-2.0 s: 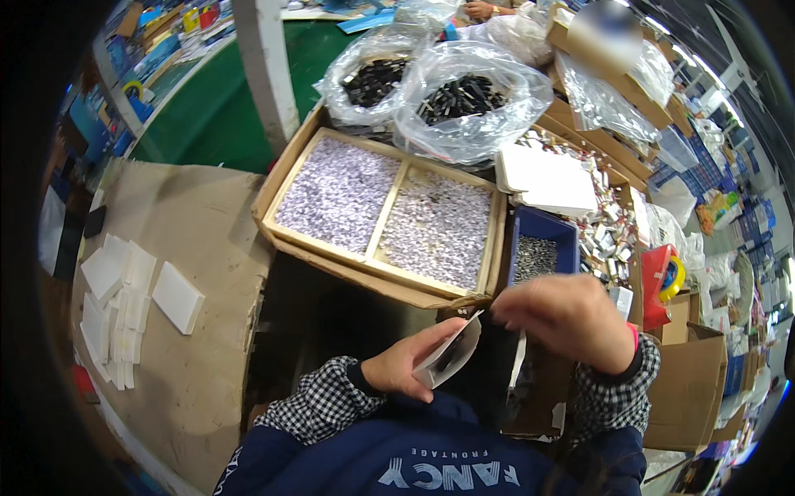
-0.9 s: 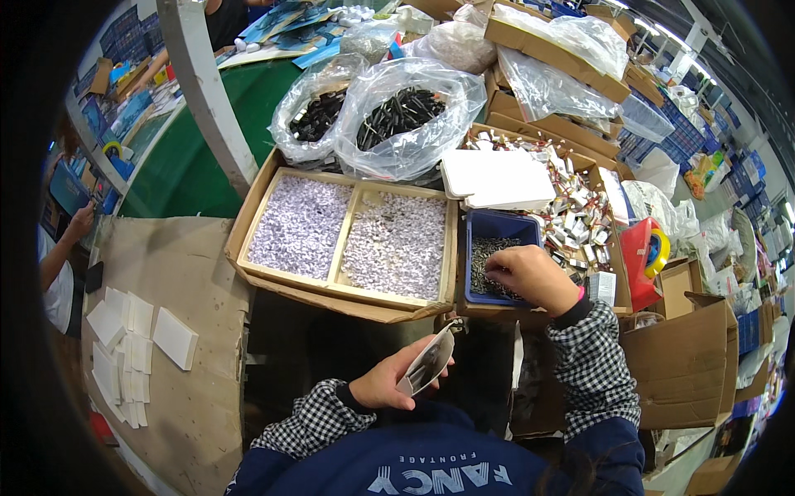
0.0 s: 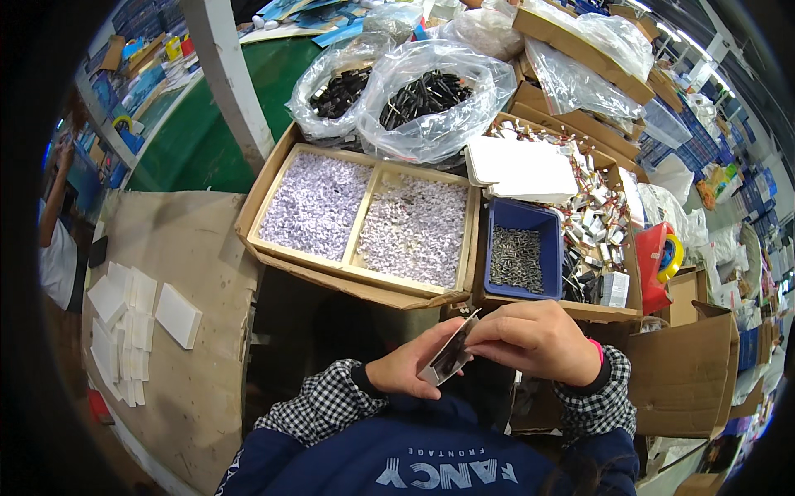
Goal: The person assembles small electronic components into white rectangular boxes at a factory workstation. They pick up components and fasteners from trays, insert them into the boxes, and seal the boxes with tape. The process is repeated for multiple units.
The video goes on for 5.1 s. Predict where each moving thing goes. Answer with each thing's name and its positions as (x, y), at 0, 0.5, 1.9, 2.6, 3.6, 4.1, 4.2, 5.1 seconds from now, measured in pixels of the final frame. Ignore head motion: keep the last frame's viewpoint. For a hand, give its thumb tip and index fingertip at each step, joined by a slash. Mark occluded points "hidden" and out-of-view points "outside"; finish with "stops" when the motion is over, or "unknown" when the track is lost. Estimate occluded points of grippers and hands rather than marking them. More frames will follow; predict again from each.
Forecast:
small white cardboard box: (451, 351) (436, 383) (438, 395) (438, 391) (441, 392) (440, 393) (442, 393) (445, 379)
left hand: (439, 397)/(466, 318) (422, 418)/(457, 363) (417, 368)/(447, 368) (442, 392)/(443, 368) (458, 411)/(450, 351) (436, 375)/(451, 366) (438, 377)/(452, 369) (462, 405)/(430, 347)
right hand: (477, 352)/(475, 338) (454, 385)/(457, 359) (453, 403)/(447, 385) (454, 389)/(452, 374) (452, 382)/(448, 374) (467, 377)/(461, 370) (469, 380)/(464, 372) (467, 380)/(469, 369)

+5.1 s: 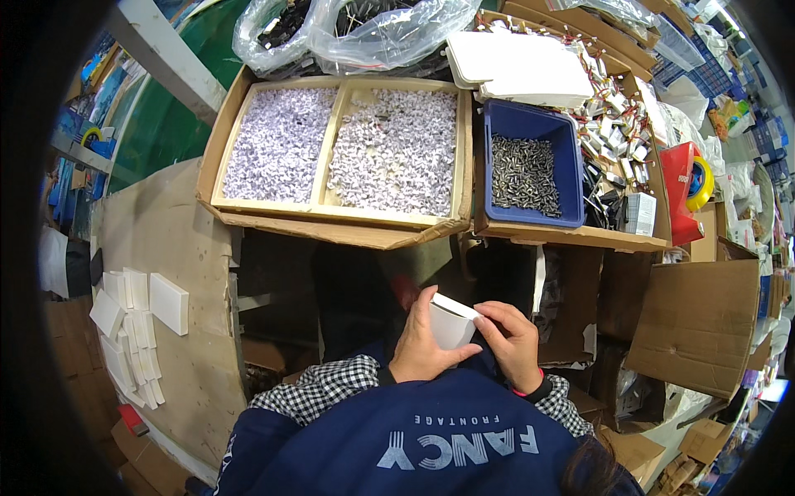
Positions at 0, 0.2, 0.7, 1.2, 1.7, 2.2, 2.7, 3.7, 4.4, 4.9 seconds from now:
small white cardboard box: (452, 322) (466, 324) (468, 332) (470, 335) (468, 333) (470, 338) (462, 329) (466, 334) (459, 343) (469, 338)
left hand: (474, 351)/(433, 286) (477, 354)/(455, 284) (478, 361)/(470, 300) (481, 362)/(475, 297) (482, 360)/(473, 292) (479, 364)/(476, 298) (475, 355)/(462, 287) (469, 352)/(465, 296) (451, 341)/(451, 326) (461, 331)/(462, 316)
right hand: (477, 323)/(478, 310) (480, 338)/(484, 325) (483, 339)/(478, 309) (485, 339)/(482, 306) (481, 334)/(478, 310) (485, 335)/(479, 313) (477, 339)/(478, 320) (484, 333)/(483, 309) (485, 335)/(477, 317) (485, 331)/(483, 312)

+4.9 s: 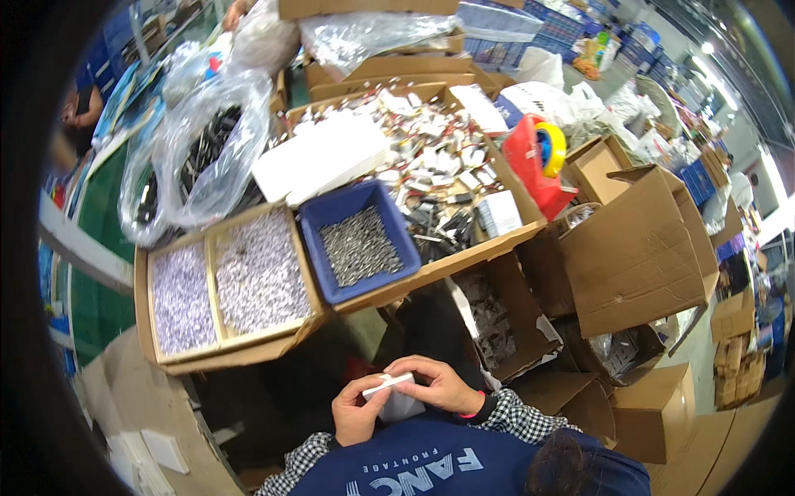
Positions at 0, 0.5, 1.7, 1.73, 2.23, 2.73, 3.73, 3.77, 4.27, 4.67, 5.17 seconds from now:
small white cardboard box: (395, 396) (397, 397) (394, 398) (394, 397) (395, 398) (368, 374) (352, 361) stops
piece of clear tape: hidden (562, 181) (561, 208) (560, 207) (551, 206) (536, 239) (360, 359) stops
left hand: (387, 392)/(381, 380) (389, 393)/(384, 383) (384, 393)/(379, 385) (384, 393)/(378, 385) (389, 398)/(382, 385) (363, 382)/(350, 367) (360, 372)/(338, 358) (360, 373)/(337, 359) (364, 376)/(339, 365) stops
right hand: (403, 384)/(394, 370) (568, 180)/(564, 178) (569, 211)/(561, 214) (568, 210)/(560, 214) (557, 210)/(549, 212) (562, 251)/(553, 262) (366, 369)/(373, 372) stops

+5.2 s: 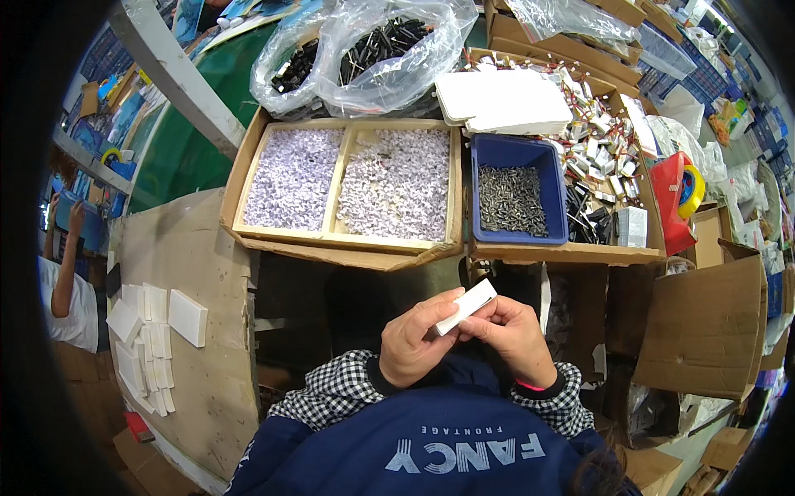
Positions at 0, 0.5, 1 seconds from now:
small white cardboard box: (465, 309) (438, 348) (429, 338)
piece of clear tape: (467, 310) (438, 338) hidden
left hand: (460, 327)/(456, 304) (427, 352)/(427, 326) (435, 341)/(417, 310)
right hand: (467, 319)/(470, 326) (437, 346)/(462, 333) (427, 351)/(438, 325)

